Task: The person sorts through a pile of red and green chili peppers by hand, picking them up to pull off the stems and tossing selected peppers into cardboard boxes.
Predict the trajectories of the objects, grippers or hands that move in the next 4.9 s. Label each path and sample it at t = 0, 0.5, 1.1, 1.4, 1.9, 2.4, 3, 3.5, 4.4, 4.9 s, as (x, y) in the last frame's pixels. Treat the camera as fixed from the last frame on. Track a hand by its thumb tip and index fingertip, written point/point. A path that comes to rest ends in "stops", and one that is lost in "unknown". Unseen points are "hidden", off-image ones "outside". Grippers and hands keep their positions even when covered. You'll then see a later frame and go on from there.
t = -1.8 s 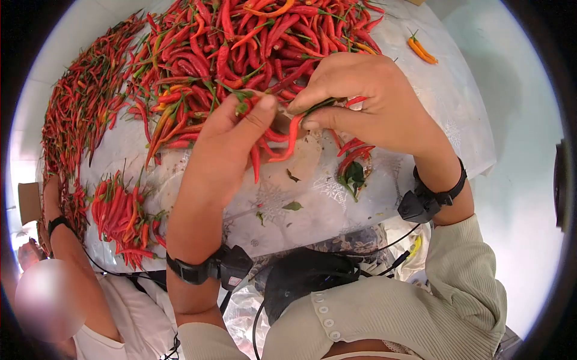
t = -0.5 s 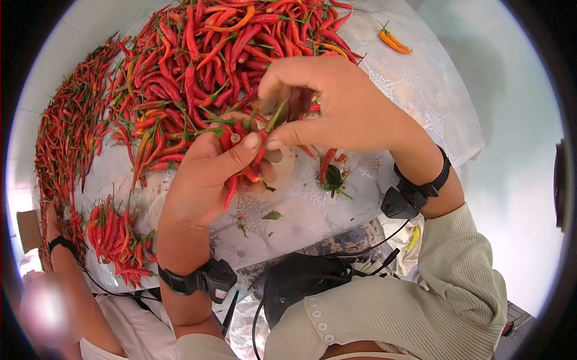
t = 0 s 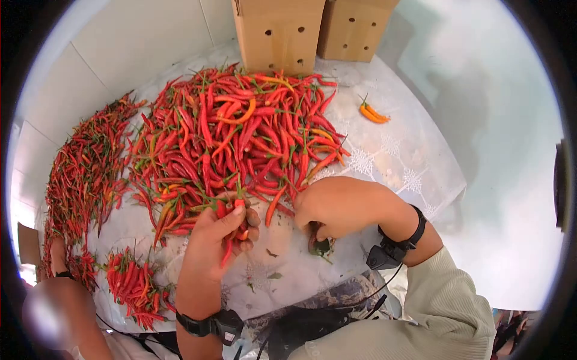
bunch of red chili peppers: (229, 225) (222, 223) (233, 232) (236, 230) (228, 224) (237, 227) (216, 225) (223, 228) stops
split red-orange chili pepper: (315, 232) (274, 196) (263, 219) (265, 221) (259, 216) (249, 230) hidden hidden hidden hidden
stemless red chili pepper: (273, 207) (273, 207) hidden hidden hidden hidden (273, 213) (240, 193) (229, 197) (232, 198)
blemished red-orange chili pepper: hidden (288, 220) (288, 220) (288, 220) (288, 220) (288, 220) (288, 220) (288, 220) (283, 210) (295, 153)
left hand: (237, 205)/(243, 199) (230, 202)/(234, 194) (252, 218)/(256, 204) (258, 224)/(259, 205) (231, 196)/(237, 190) (244, 205)/(254, 197) (217, 197)/(223, 195) (239, 208)/(241, 202) (232, 205)/(236, 197) (238, 206)/(237, 199)
right hand: (326, 235)/(316, 229) (277, 174)/(279, 172) (261, 205)/(282, 195) (261, 206)/(266, 199) (257, 199)/(262, 203) (255, 217)/(263, 209) (286, 203)/(278, 196) (259, 216)/(265, 208) (265, 189)/(265, 188) (296, 127)/(297, 121)

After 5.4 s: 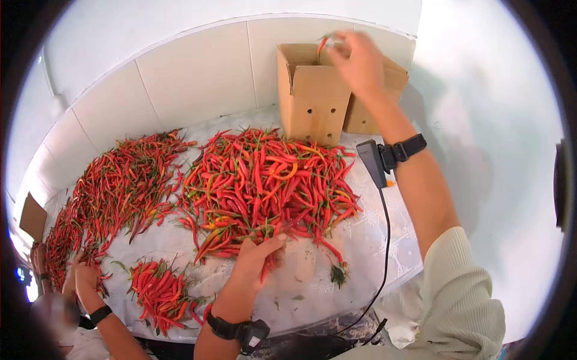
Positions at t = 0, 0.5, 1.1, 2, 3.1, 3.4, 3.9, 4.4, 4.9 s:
bunch of red chili peppers: (267, 256) (273, 250) (271, 244) (263, 241) (266, 242) (267, 242) (270, 245) (268, 245) (265, 246)
stemless red chili pepper: (279, 232) (281, 232) (275, 226) (257, 223) (261, 226) (263, 227) hidden hidden hidden
straight red chili pepper: hidden hidden (295, 214) (267, 243) (271, 244) (270, 243) (277, 244) (274, 245) (272, 244)
blemished dark red chili pepper: hidden hidden hidden (293, 222) (289, 233) (289, 240) stops
left hand: (282, 237)/(281, 235) (284, 235)/(285, 232) (279, 227)/(283, 227) (264, 227)/(267, 221) (274, 227)/(276, 226) (276, 227)/(278, 226) (283, 231)/(283, 230) (289, 238)/(278, 227) (289, 241)/(278, 230)
right hand: (342, 45)/(344, 37) (314, 189)/(322, 186) (314, 225)/(315, 220) (309, 219)/(305, 211) (299, 246)/(301, 240) (298, 243)/(299, 245) (298, 247)/(298, 246) (298, 247)/(298, 245) (297, 249)/(292, 247)

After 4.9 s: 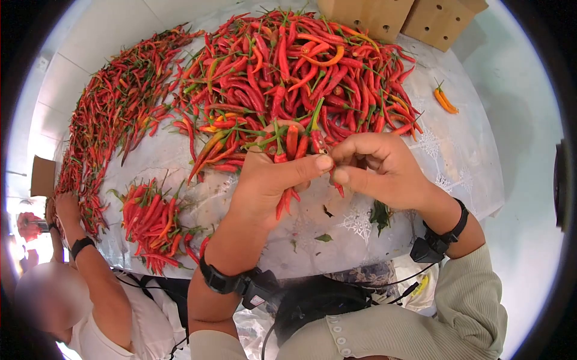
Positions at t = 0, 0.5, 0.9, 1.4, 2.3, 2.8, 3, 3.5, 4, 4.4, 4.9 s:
bunch of red chili peppers: (286, 165) (287, 170) (281, 172) (279, 171) (280, 155) (291, 166) (295, 167) (295, 166) (294, 165) (290, 173) (288, 179)
blemished dark red chili pepper: (325, 157) (360, 91) hidden hidden hidden hidden hidden hidden hidden hidden hidden
red chili pepper with black hole: hidden hidden hidden hidden (333, 108) (332, 155) (335, 164) (331, 161) (332, 157) hidden hidden
left hand: (328, 161)/(310, 139) (312, 137)/(311, 134) (304, 143)/(298, 144) (304, 141)/(299, 141) (293, 124)/(293, 126) (325, 147)/(317, 139) (333, 161)/(323, 151) (327, 158)/(322, 148) (321, 158)/(319, 147) (316, 149)/(318, 149) (311, 150)/(312, 144)
right hand: (338, 175)/(331, 170) (366, 119)/(365, 104) unknown

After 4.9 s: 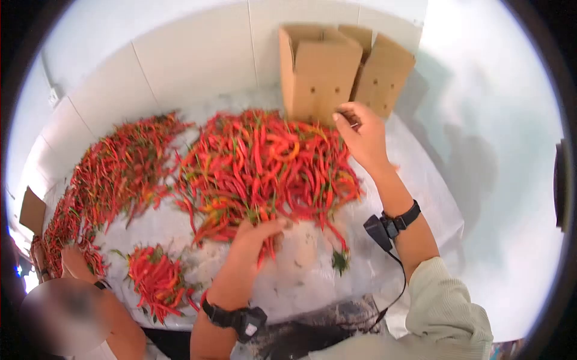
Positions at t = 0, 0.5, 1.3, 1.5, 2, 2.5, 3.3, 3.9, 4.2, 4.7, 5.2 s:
red chili pepper with green stem: hidden hidden (289, 224) (290, 220) (296, 223) (295, 233) (292, 224) (290, 228) (293, 224) (287, 222) (498, 56)
left hand: (279, 219)/(280, 216) (276, 214)/(278, 217) (281, 214)/(284, 215) (286, 221)/(284, 216) (292, 225)/(278, 212) (287, 221)/(273, 206) (290, 221)/(273, 205) (287, 219)/(272, 206) (288, 218)/(275, 208) (286, 218)/(268, 204) (275, 213)/(276, 217)
right hand: (337, 115)/(340, 111) (313, 214)/(314, 204) (302, 217)/(297, 208) (302, 209)/(302, 200) (295, 216)/(296, 219) (293, 226)/(293, 229) (292, 233)/(296, 232) (292, 230)/(294, 233) (294, 227)/(294, 229) (292, 229)/(286, 226) (478, 55)/(479, 54)

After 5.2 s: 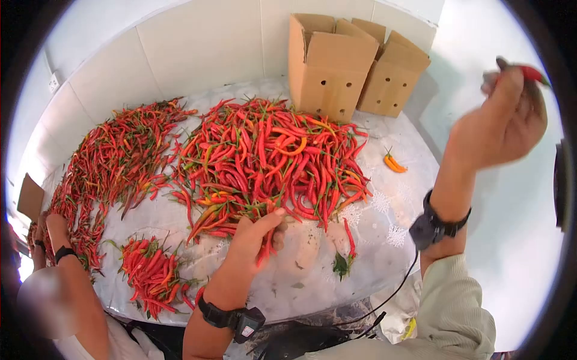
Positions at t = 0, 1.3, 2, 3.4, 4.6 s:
curved orange chili pepper: (297, 151) (289, 216) (289, 231) (284, 234) (301, 230)
plump red chili pepper: hidden hidden hidden (295, 225) (280, 225)
left hand: (279, 212)/(278, 216) (270, 204)/(278, 199) (279, 212)/(281, 206) (278, 210)/(293, 210) (286, 214)/(287, 213)
right hand: (511, 68)/(510, 67) (301, 229)/(290, 220) (326, 160)/(324, 148) (299, 201)/(300, 204) (307, 198)/(296, 191)

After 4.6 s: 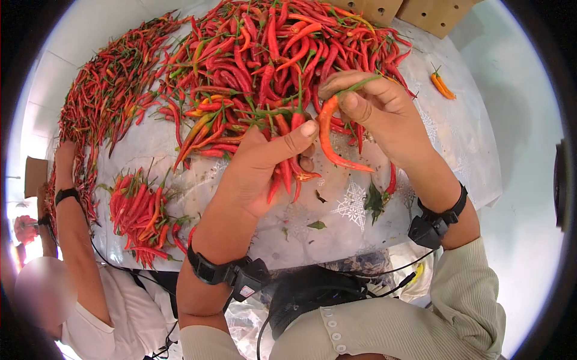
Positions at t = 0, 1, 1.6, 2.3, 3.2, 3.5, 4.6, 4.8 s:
bunch of red chili peppers: (287, 155) (267, 145) (265, 145) (275, 147) (273, 153) (274, 152) (277, 145) (263, 139)
curved orange chili pepper: (328, 149) (285, 148) (281, 152) (305, 155) (311, 160) (312, 160) (309, 157) (280, 143)
plump red chili pepper: (297, 139) (261, 128) (260, 127) (272, 137) (270, 140) (271, 140) (272, 134) hidden
broken red chili pepper: hidden hidden hidden (305, 118) (309, 133) (312, 133) (307, 122) (363, 55)
left hand: (307, 122)/(309, 122) (274, 116)/(279, 104) (272, 118)/(278, 116) (307, 128)/(287, 104) (318, 147)/(286, 118) (318, 148)/(288, 122) (309, 130)/(286, 106) (285, 116)/(274, 100)
right hand: (344, 99)/(325, 88) (346, 133)/(345, 113) (347, 123)/(349, 109) (320, 136)/(316, 121) (317, 147)/(317, 128) (317, 149)/(317, 129) (317, 144)/(321, 133) (368, 77)/(369, 62)

